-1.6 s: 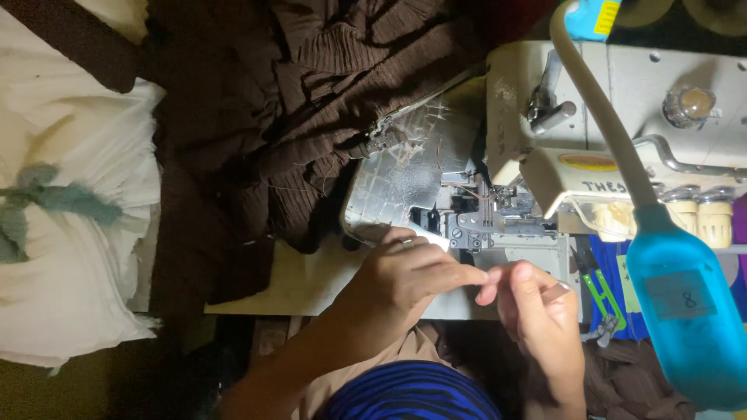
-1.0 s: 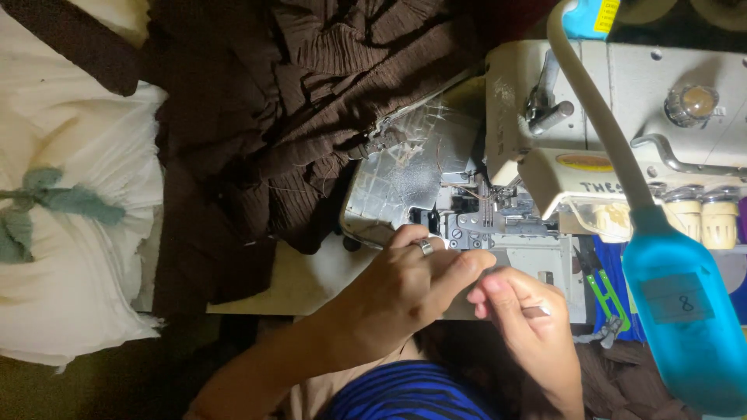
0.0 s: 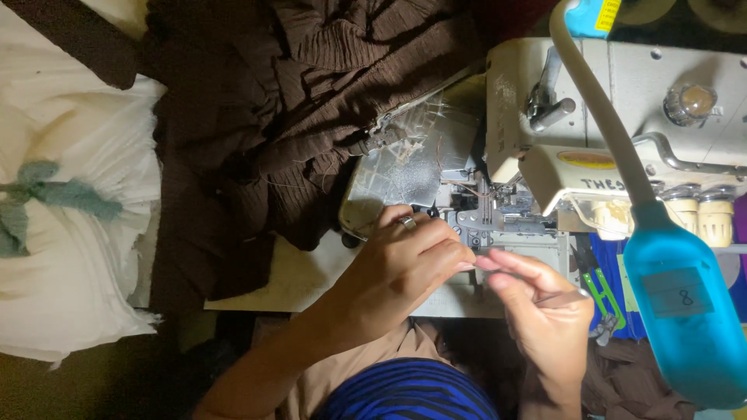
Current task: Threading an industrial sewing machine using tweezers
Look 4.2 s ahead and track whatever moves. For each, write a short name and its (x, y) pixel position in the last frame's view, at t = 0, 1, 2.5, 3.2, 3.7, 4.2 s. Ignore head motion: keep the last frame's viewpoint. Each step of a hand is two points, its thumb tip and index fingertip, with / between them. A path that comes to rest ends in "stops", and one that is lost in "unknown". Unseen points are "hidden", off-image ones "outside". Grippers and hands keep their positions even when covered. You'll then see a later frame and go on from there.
long metal tweezers: (544, 300) (530, 292) (547, 250) (546, 247) (544, 247) (535, 248)
left hand: (465, 262)/(464, 265) (456, 260)/(460, 265) (434, 188)/(438, 204) (443, 207)/(458, 187) (430, 193)/(438, 205) (433, 192)/(434, 206)
right hand: (497, 273)/(495, 255) (473, 275)/(476, 264) (522, 240)/(542, 243) (526, 237)/(544, 240) (521, 240)/(540, 238) (518, 237)/(539, 244)

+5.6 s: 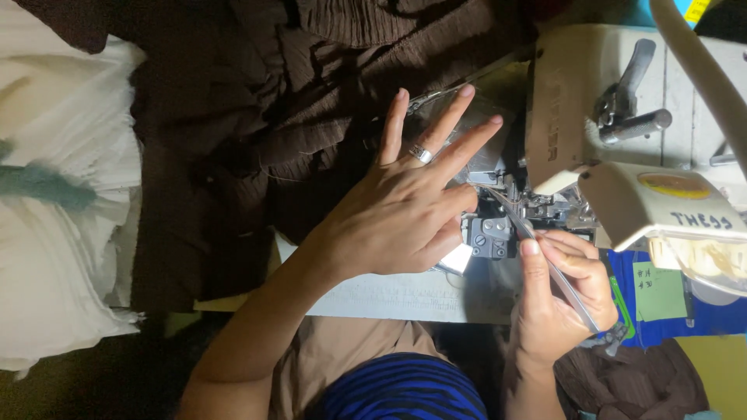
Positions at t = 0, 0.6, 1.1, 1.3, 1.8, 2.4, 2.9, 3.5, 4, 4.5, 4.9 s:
long metal tweezers: (543, 257) (530, 261) (530, 257) (529, 257) (534, 259) (537, 264) (550, 269) (550, 281) (561, 273) (543, 263) (552, 276)
left hand: (454, 214)/(440, 219) (460, 218)/(444, 218) (461, 220)/(441, 224) (461, 222)/(443, 224) (461, 220)/(441, 227) (458, 220)/(439, 227) (457, 220)/(436, 228) (457, 217)/(444, 221) (461, 195)/(459, 203) (459, 193)/(447, 206) (455, 190)/(443, 207)
right hand: (530, 240)/(542, 255) (520, 242)/(528, 256) (521, 237)/(528, 254) (520, 238)/(528, 252) (524, 240)/(531, 256) (524, 242)/(532, 257) (539, 249)/(552, 260) (536, 256)/(546, 268) (545, 256)/(559, 261) (532, 245)/(546, 249) (538, 254)/(549, 262)

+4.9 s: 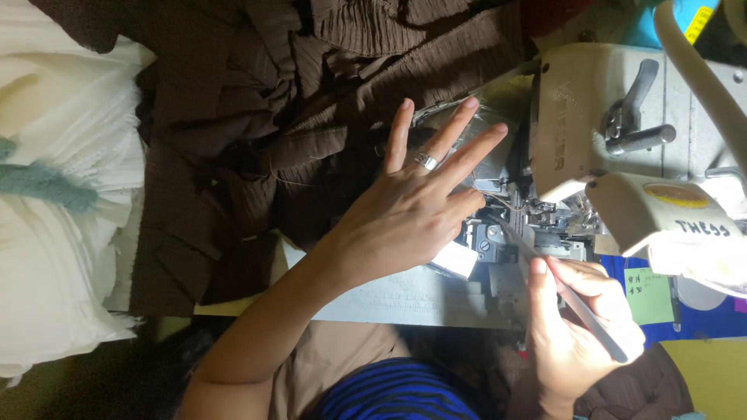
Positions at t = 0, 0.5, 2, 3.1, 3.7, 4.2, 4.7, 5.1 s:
long metal tweezers: (554, 280) (545, 266) (536, 271) (557, 261) (547, 257) (545, 260) (540, 259) (536, 262)
left hand: (463, 196)/(451, 213) (468, 199)/(455, 211) (471, 198)/(459, 208) (460, 191)/(452, 211) (465, 228)/(448, 227) stops
right hand: (541, 258)/(551, 266) (533, 249)/(546, 252) (516, 263)/(522, 261) (542, 244)/(563, 267) (536, 240)/(551, 264) (534, 244)/(549, 266) (526, 241)/(542, 262) (522, 245)/(536, 262)

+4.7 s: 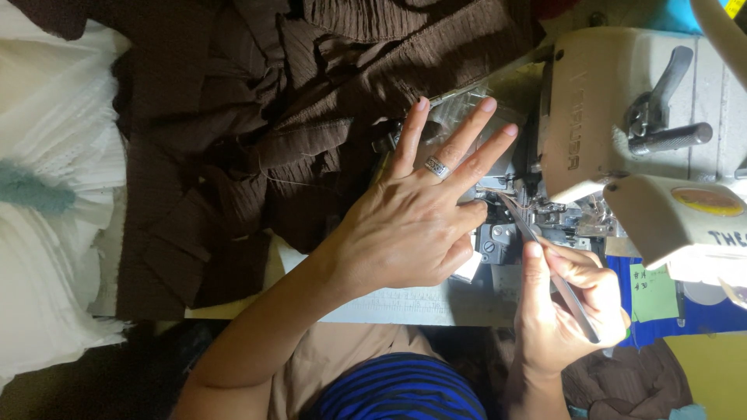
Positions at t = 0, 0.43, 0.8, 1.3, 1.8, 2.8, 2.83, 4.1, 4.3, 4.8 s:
long metal tweezers: (547, 261) (544, 265) (551, 264) (545, 265) (544, 268) (574, 280) (578, 282) (548, 279) (566, 265) (563, 266)
right hand: (533, 243)/(550, 265) (529, 247)/(544, 265) (535, 245)/(553, 268) (527, 250)/(543, 268) (531, 252)/(545, 272) (561, 257)/(580, 273) (565, 260)/(586, 276) (528, 256)/(538, 261) (550, 248)/(574, 269) (554, 248)/(575, 281)

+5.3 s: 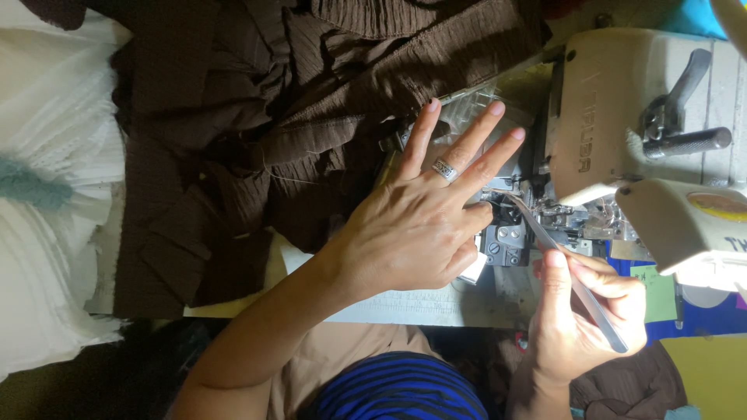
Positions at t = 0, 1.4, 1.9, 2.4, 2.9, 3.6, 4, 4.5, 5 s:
long metal tweezers: (565, 270) (574, 268) (576, 265) (575, 262) (576, 264) (576, 265) (573, 266) (575, 264) (599, 280)
left hand: (474, 230)/(456, 227) (474, 233)/(456, 228) (474, 232)/(456, 228) (472, 235)/(457, 227) (474, 233)/(455, 227) (474, 236)/(458, 226) (474, 235)/(457, 227) (473, 237)/(459, 224) (477, 213)/(481, 211)
right hand: (555, 250)/(576, 282) (560, 246)/(583, 274) (560, 244)/(585, 277) (559, 242)/(590, 276) (564, 241)/(590, 277) (561, 242)/(582, 272) (559, 243)/(586, 273) (558, 242)/(577, 269) (569, 255)/(595, 280)

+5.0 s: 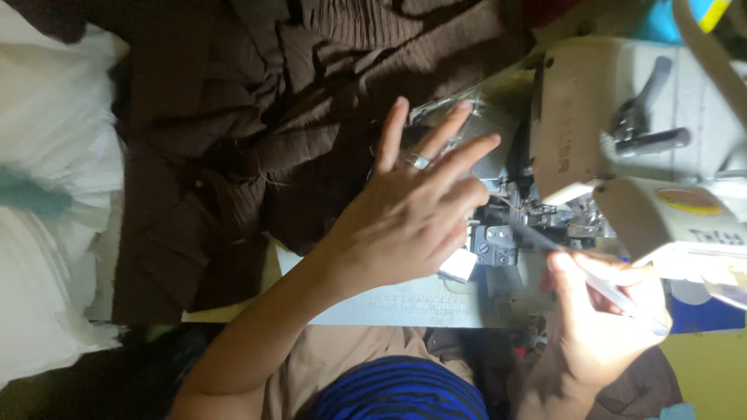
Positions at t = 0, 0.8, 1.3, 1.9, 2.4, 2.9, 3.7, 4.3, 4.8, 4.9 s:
long metal tweezers: (585, 275) (577, 282) (586, 289) (585, 330) (571, 316) (580, 283) (566, 265) stops
left hand: (466, 213)/(469, 211) (452, 217)/(465, 230) (480, 228)/(462, 236) (475, 217)/(450, 235) (476, 220)/(450, 234) (464, 214)/(472, 229) (467, 212)/(439, 234) stops
right hand: (556, 252)/(581, 276) (562, 276)/(582, 283) (573, 284)/(587, 302) (541, 304)/(570, 311) (542, 301)/(556, 300) (569, 272)/(585, 291) (549, 247)/(559, 263) stops

